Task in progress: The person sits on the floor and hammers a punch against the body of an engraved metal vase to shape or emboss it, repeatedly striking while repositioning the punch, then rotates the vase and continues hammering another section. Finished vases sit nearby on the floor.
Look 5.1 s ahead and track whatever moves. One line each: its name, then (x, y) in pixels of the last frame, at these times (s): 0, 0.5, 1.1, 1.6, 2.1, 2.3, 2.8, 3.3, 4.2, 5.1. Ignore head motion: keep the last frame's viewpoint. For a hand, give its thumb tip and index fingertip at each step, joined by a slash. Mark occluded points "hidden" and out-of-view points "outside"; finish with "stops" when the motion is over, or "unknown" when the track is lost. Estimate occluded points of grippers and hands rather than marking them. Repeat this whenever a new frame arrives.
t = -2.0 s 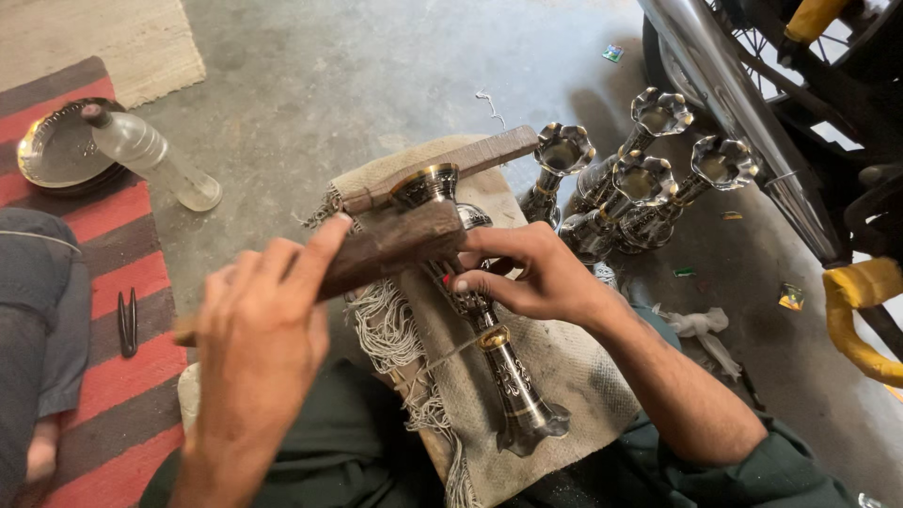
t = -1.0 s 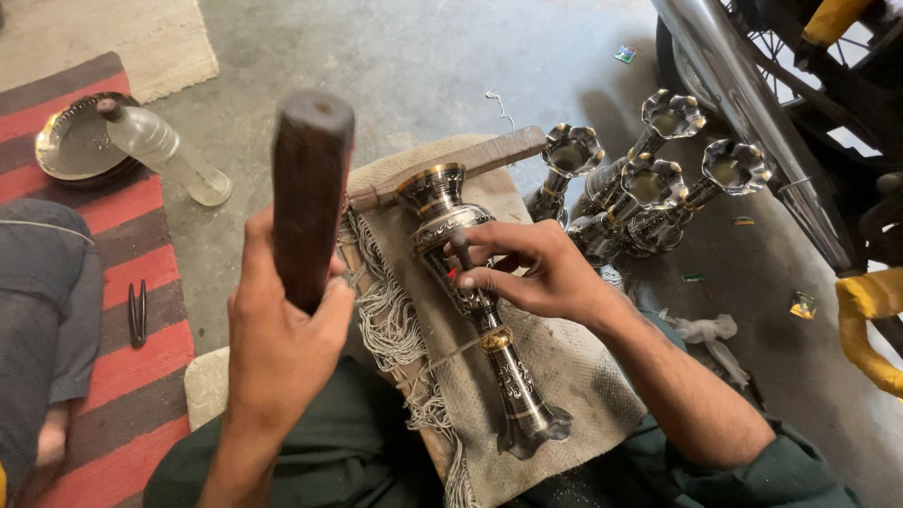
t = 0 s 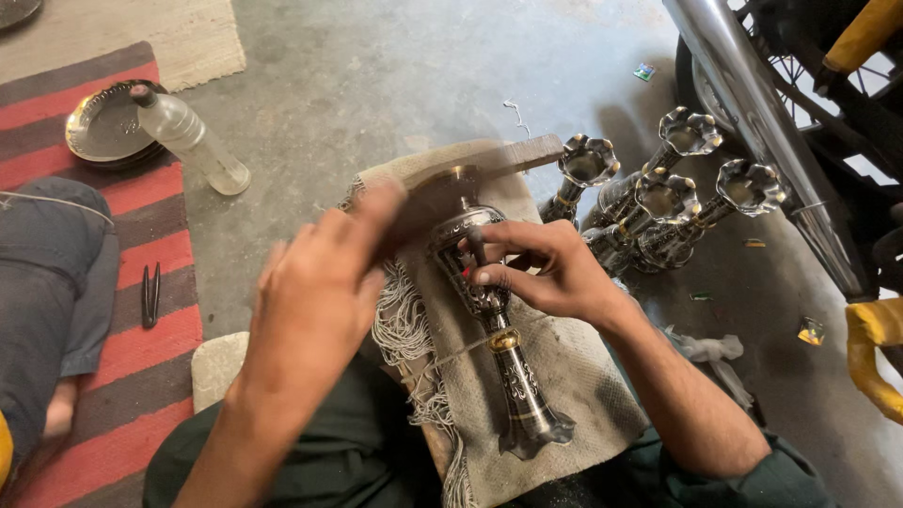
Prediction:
dark wooden mallet stick: (384, 237) (384, 237) (372, 235) (323, 313) (352, 412) (352, 412) (352, 412) (360, 409) (358, 332) (352, 332)
small metal punch: (478, 255) (478, 257) (474, 250) (558, 209) (590, 271) (579, 279) (594, 259) (472, 278) (466, 287) (460, 291)
left hand: (376, 277)/(388, 188) (366, 254)/(395, 177) (355, 274)/(388, 189) (318, 356)/(304, 290) (512, 419)/(506, 391) (590, 413)/(592, 381) (586, 447)/(596, 423) (378, 417)/(361, 391) (366, 357)/(354, 273) (356, 357)/(343, 277)
right hand: (482, 279)/(468, 240) (479, 281)/(467, 246) (479, 280)/(467, 241) (554, 221)/(554, 192) (570, 277)/(574, 266) (563, 286)/(571, 265) (583, 261)/(589, 242) (480, 301)/(469, 263) (473, 309)/(462, 282) (470, 309)/(448, 281)

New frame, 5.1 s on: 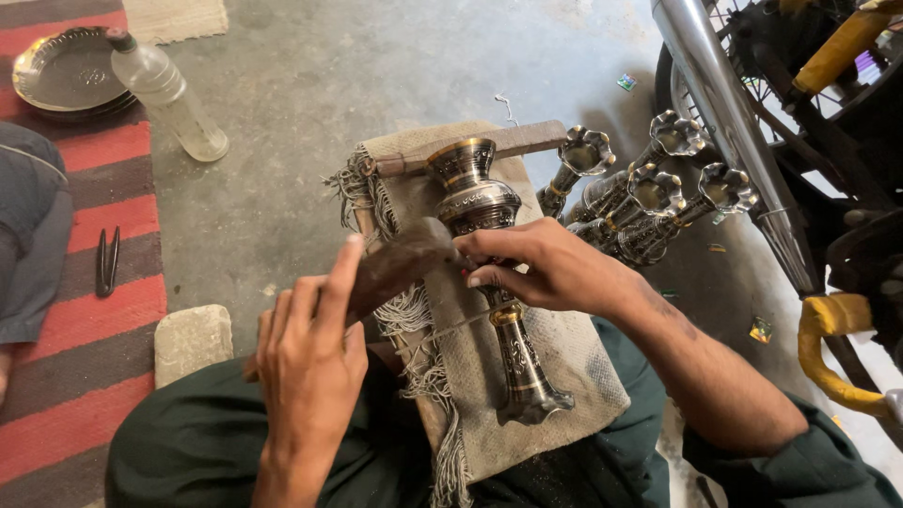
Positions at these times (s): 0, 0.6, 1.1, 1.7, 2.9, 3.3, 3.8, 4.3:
dark wooden mallet stick: (356, 296) (359, 296) (364, 352) (374, 288) (323, 297) (338, 289) (358, 270) (301, 299)
small metal punch: (464, 264) (458, 263) (472, 253) (474, 259) (464, 258) (461, 249) (460, 250) (504, 216)
left hand: (351, 327)/(349, 240) (353, 325)/(330, 245) (417, 372)/(379, 313) (352, 329)/(355, 237) (344, 306)/(288, 223) (355, 317)/(323, 245) (351, 313)/(335, 221) (373, 311)/(326, 264)
right hand: (473, 282)/(452, 253) (474, 284)/(450, 255) (483, 278)/(467, 242) (479, 280)/(460, 249) (479, 281)/(453, 248) (474, 276)/(456, 240) (475, 276)/(451, 243) (503, 243)/(504, 240)

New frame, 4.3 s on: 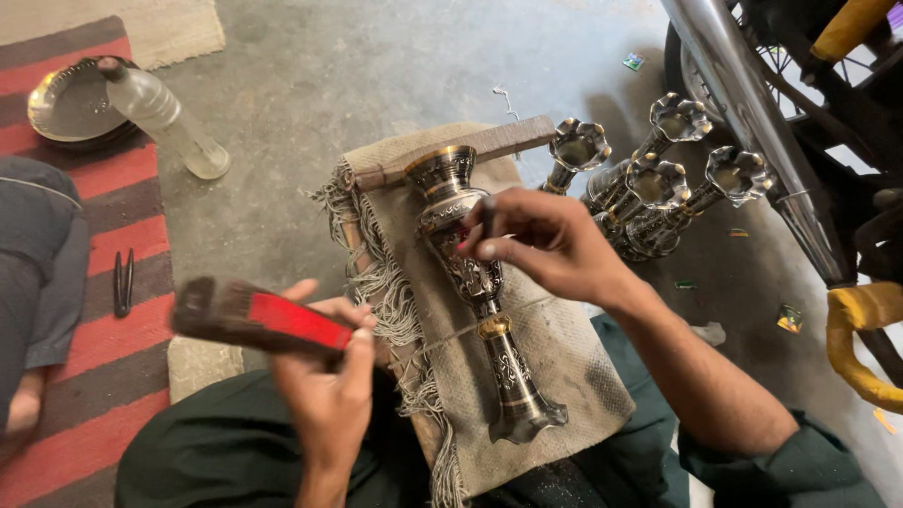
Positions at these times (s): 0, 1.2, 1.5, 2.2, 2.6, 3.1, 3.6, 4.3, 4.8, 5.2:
dark wooden mallet stick: (282, 323) (331, 213) (352, 255) (334, 213) (354, 235) (367, 225) (352, 214) (364, 228) (353, 254) (339, 249)
small metal punch: (485, 226) (459, 252) (461, 256) (458, 246) (457, 246) (458, 245) (457, 246) (456, 245) (462, 245) (465, 238)
left hand: (360, 329)/(309, 285) (348, 277)/(310, 180) (336, 280)/(363, 194) (348, 276)/(306, 180) (343, 273)/(356, 172) (355, 270)/(350, 167) (356, 263)/(324, 161) (353, 285)/(349, 184) (331, 295)/(344, 213) (361, 293)/(340, 256)
right hand: (485, 254)/(487, 250) (470, 277)/(456, 235) (469, 276)/(462, 250) (466, 273)/(454, 229) (465, 272)/(446, 230) (469, 271)/(453, 230) (467, 271)/(452, 233) (464, 272)/(451, 235) (466, 267)/(453, 247) (469, 263)/(459, 220)

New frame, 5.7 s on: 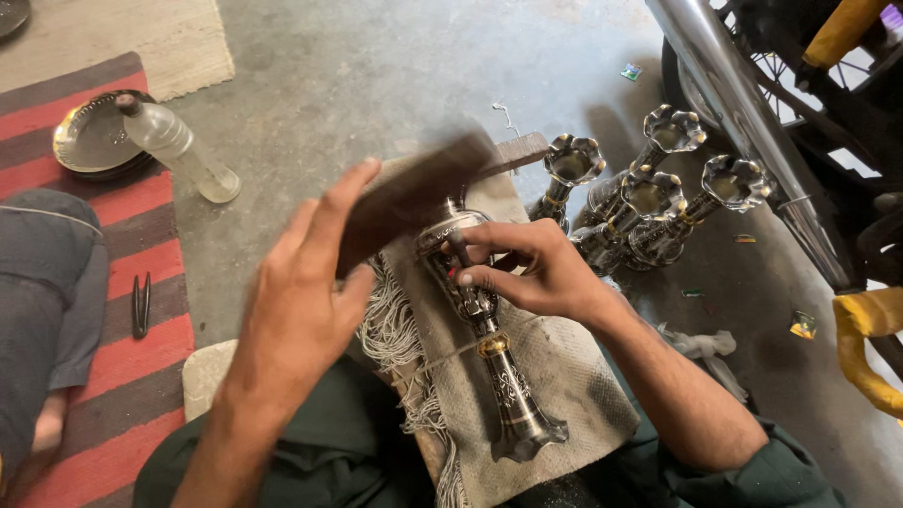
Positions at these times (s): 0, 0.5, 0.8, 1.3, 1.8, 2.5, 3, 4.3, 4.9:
dark wooden mallet stick: (378, 219) (379, 203) (369, 247) (358, 249) (313, 304) (384, 306) (386, 294) (314, 358) (337, 430)
small metal punch: (461, 254) (462, 254) (462, 255) (461, 258) (490, 255) (476, 283) (472, 283) (556, 234) (569, 271)
left hand: (369, 265)/(367, 157) (374, 264)/(350, 159) (353, 271)/(377, 189) (340, 273)/(369, 193) (361, 325)/(335, 282) (361, 356)/(360, 258) (355, 328)/(363, 228) (312, 405)/(292, 331) (598, 441)/(611, 409)
right hand: (467, 281)/(454, 238) (466, 280)/(454, 237) (463, 281)/(460, 256) (464, 281)/(451, 245) (491, 283)/(489, 271) (479, 304)/(464, 264) (478, 302)/(467, 272) (552, 242)/(550, 218) (565, 280)/(565, 245)

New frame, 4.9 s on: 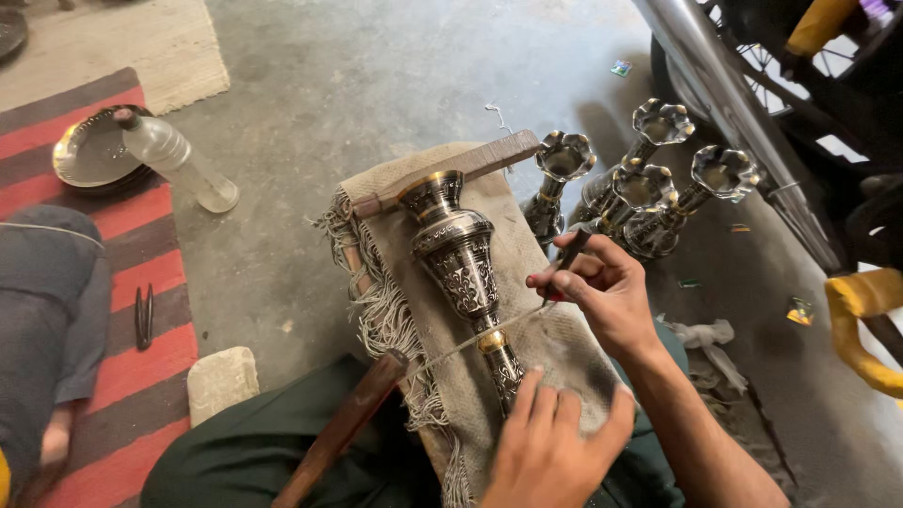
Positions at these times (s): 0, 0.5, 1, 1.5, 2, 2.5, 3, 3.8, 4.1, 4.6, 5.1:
dark wooden mallet stick: (341, 430) (341, 430) (358, 416) (348, 309) (339, 312) (353, 298) (333, 320) (353, 297) (337, 265) (330, 248) (361, 231)
small metal punch: (564, 265) (541, 271) (474, 284) (474, 286) (476, 291) (476, 286) (478, 288) (493, 267) (491, 263) (487, 267) (483, 262)
left hand: (598, 430)/(609, 398) (569, 434)/(579, 423) (375, 434)/(357, 399) (357, 345)/(336, 259) (344, 311)/(369, 234) (343, 316)/(360, 241) (332, 324)/(356, 252) (360, 340)/(340, 268) (342, 292)/(352, 219) (351, 258)/(388, 185) (340, 246)/(376, 184)
right hand: (561, 274)/(560, 240) (535, 284)/(534, 252) (473, 305)/(461, 275) (478, 301)/(464, 267) (480, 300)/(467, 273) (478, 298)/(471, 276) (482, 302)/(474, 286) (486, 281)/(487, 248) (487, 282)/(488, 247) (483, 279)/(484, 242) (479, 280)/(480, 239)

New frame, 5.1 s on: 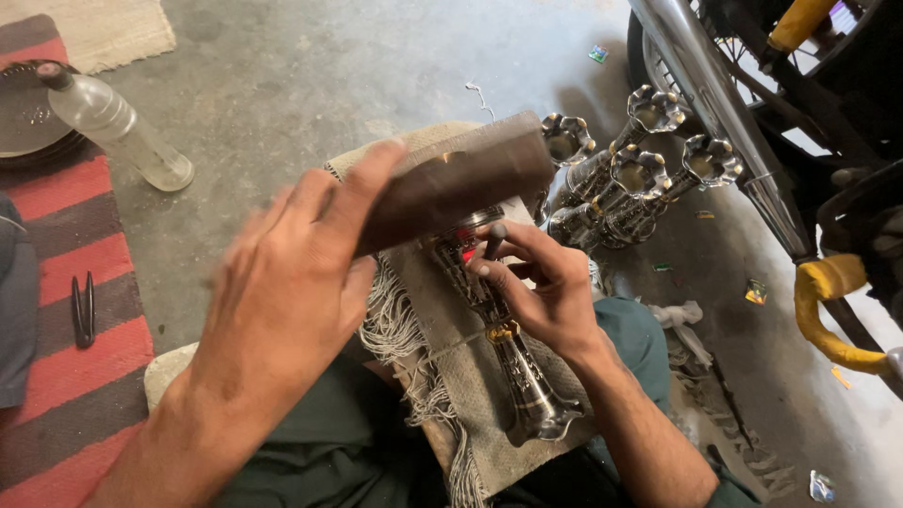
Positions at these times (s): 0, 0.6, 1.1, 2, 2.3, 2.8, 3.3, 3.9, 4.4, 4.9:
dark wooden mallet stick: (392, 214) (344, 220) (355, 245) (384, 260) (407, 228) (400, 228) (420, 214) (397, 219) (301, 361) (342, 423)
small metal punch: (491, 248) (486, 249) (502, 249) (496, 254) (493, 255) (489, 255) (486, 255) (486, 254) (573, 216) (547, 240)
left hand: (349, 230)/(396, 162) (334, 237)/(382, 157) (338, 281)/(348, 198) (355, 303)/(380, 197) (374, 282)/(395, 166) (366, 257)/(419, 161) (380, 259)/(415, 150) (368, 253)/(422, 150) (303, 399)/(285, 339) (475, 402)/(468, 355)
right hand: (485, 267)/(488, 223) (483, 269)/(478, 230) (496, 269)/(496, 231) (493, 274)/(486, 228) (485, 276)/(484, 237) (483, 275)/(480, 234) (485, 274)/(483, 232) (486, 277)/(483, 230) (568, 225)/(570, 194) (545, 252)/(545, 211)

